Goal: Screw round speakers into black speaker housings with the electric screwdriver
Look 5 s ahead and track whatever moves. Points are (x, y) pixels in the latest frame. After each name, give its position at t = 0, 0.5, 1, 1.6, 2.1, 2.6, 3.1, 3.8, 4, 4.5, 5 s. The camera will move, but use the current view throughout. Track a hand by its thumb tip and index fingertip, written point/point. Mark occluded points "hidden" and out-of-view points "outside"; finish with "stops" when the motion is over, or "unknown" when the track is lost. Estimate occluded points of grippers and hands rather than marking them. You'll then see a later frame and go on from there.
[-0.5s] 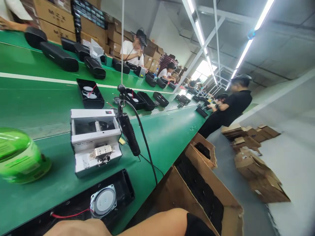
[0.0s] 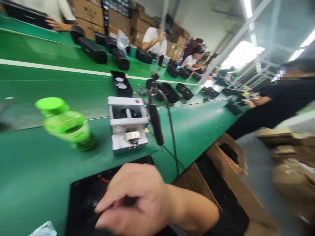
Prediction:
black speaker housing: (101, 195) (98, 192) (117, 181) (121, 180) (120, 186) (119, 187) (118, 184) (141, 175) (144, 174) stops
round speaker with red wire: (128, 179) (129, 180) (130, 181) (130, 180) (132, 180) (132, 180) (132, 180) (136, 178) (135, 180) stops
round speaker with red wire: hidden (85, 218) (104, 201) (104, 200) (105, 196) (106, 194) (105, 194) hidden hidden hidden hidden
black electric screwdriver: (156, 123) (156, 123) (156, 123) (156, 123) (156, 123) (167, 125) (197, 114) (152, 98) (179, 112) (177, 132) (170, 133)
right hand: outside/(90, 222) (117, 181)/(122, 186) (127, 180)/(131, 184) (126, 181)/(131, 185) (150, 147)/(153, 132) (161, 122)/(159, 117) (218, 104)/(175, 105) (163, 89)/(134, 94) (202, 93)/(153, 103) (172, 135)/(154, 124) (182, 122)/(151, 129)

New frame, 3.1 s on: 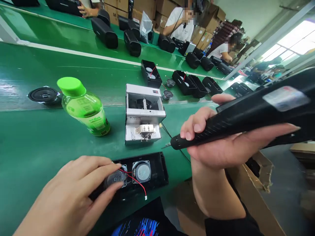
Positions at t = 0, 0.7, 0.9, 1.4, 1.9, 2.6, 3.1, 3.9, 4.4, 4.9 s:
black speaker housing: (129, 177) (151, 170) (154, 170) (157, 167) (155, 168) (153, 171) (152, 175) (154, 170) (155, 166) (154, 165)
black electric screwdriver: (246, 115) (184, 85) (221, 108) (209, 135) (197, 134) (186, 141) (190, 147) (185, 103) (209, 168) hidden
left hand: (114, 180)/(122, 171) (137, 179)/(141, 167) (135, 178)/(140, 166) (134, 172)/(138, 167) (133, 173)/(138, 168) (135, 179)/(141, 168) (136, 178)/(141, 167) (138, 178)/(141, 168) (135, 178)/(139, 168) (134, 179)/(140, 169)
right hand: (301, 102)/(208, 98) (209, 70)/(157, 79) (286, 79)/(181, 93) (202, 138)/(175, 119) (223, 123)/(170, 124) (209, 151)/(163, 139) (196, 170)/(163, 138) unknown

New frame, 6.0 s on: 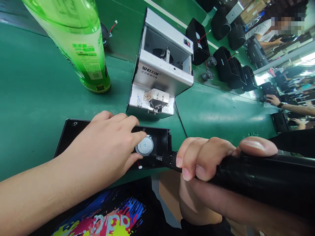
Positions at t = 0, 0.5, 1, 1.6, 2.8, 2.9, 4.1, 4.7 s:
black speaker housing: (158, 143) (160, 143) (161, 144) (160, 144) (129, 150) (129, 149) (124, 146) (127, 150)
round speaker with red wire: hidden hidden hidden hidden (111, 142) (110, 143) (103, 139) (111, 147)
left hand: (133, 152)/(139, 143) (136, 150)/(140, 142) (136, 150)/(139, 141) (134, 151)/(138, 143) (117, 174)/(131, 158) (113, 174)/(131, 159) (113, 167)/(128, 152) (98, 152)/(108, 138)
right hand: (302, 170)/(253, 151) (203, 201)/(203, 144) (196, 229)/(182, 192) unknown

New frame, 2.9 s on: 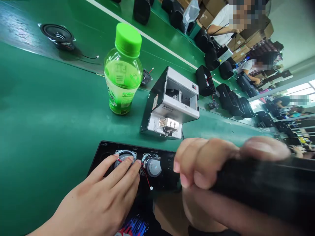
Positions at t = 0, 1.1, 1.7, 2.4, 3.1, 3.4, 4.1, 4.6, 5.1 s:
black speaker housing: (140, 168) (139, 165) (138, 169) (137, 167) (139, 166) (139, 166) (144, 170) (162, 175) (162, 175)
round speaker with red wire: (125, 160) (122, 158) (125, 165) (125, 164) (125, 165) (126, 165) (127, 168) stops
black electric screwdriver: hidden (231, 179) hidden hidden hidden outside hidden hidden outside
left hand: (126, 192)/(141, 177) (133, 186)/(141, 171) (113, 168)/(123, 155) (118, 167)/(126, 153) (125, 169)/(129, 154) (124, 168)/(129, 155) (129, 174)/(136, 175) (139, 177)/(135, 178) (144, 182)/(136, 181)

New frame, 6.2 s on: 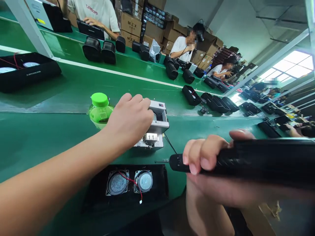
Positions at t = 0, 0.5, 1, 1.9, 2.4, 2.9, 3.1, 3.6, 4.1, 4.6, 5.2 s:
black electric screwdriver: (251, 161) (175, 193) (147, 192) (148, 219) (135, 229) (193, 139) (179, 118) (190, 143) (167, 142) (160, 143) (156, 146)
left hand: (141, 111)/(142, 123) (104, 209)/(118, 172) (106, 206)/(120, 174) (110, 206)/(119, 176) (109, 206)/(119, 175) (107, 202)/(115, 175) (109, 191)/(118, 175) (109, 192)/(119, 179) (112, 190)/(119, 182) (110, 192)/(119, 182) (112, 193)/(123, 180)

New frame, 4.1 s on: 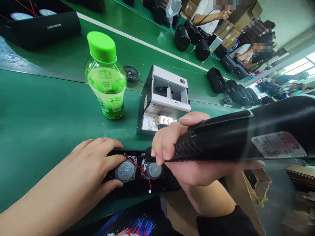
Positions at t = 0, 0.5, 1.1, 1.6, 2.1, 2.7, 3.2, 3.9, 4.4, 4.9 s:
black speaker housing: (138, 174) (138, 174) (139, 172) (138, 172) (138, 171) stops
round speaker with red wire: (126, 170) (126, 169) (127, 168) (127, 166) (126, 167) (127, 165) (130, 166) (131, 165) (131, 166) (129, 168)
black electric screwdriver: (236, 134) (222, 134) (205, 137) (193, 133) hidden hidden (209, 226) hidden hidden hidden
left hand: (117, 172)/(125, 165) (114, 173)/(125, 164) (116, 174)/(128, 163) (116, 171)/(127, 162) (117, 170)/(125, 160) (118, 173)/(128, 159) (117, 175)/(126, 163) (119, 175)/(126, 164) (119, 175)/(126, 164) (119, 175)/(128, 159)

